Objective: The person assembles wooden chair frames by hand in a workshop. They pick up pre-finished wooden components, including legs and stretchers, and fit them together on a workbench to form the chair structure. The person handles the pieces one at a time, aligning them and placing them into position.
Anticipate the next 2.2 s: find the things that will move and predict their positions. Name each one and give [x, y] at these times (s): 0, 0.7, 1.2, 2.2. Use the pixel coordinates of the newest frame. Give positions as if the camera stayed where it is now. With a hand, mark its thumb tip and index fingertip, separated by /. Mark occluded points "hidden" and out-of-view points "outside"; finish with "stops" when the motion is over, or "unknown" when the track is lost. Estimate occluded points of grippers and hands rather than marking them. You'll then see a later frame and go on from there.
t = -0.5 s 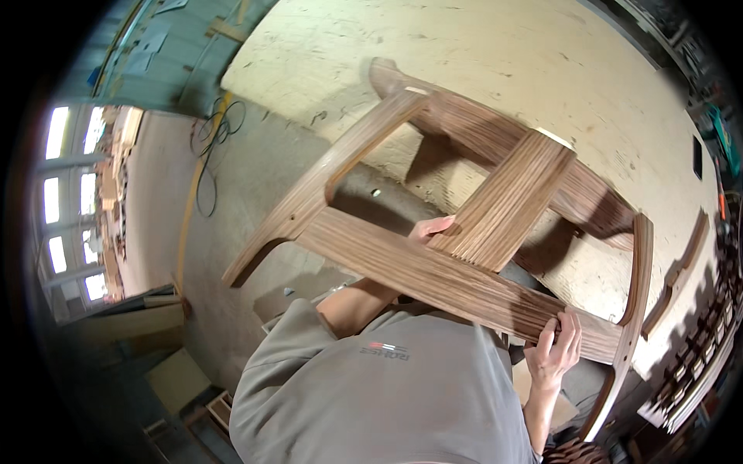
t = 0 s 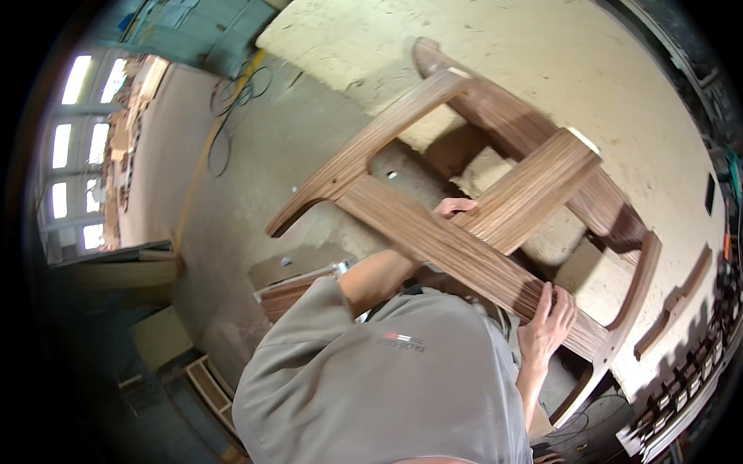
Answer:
wooden chair frame with curved legs and center slat: [464, 255] [491, 277] hidden [688, 60]
left hand: [469, 204]/[487, 212] [448, 194]/[468, 194] unknown

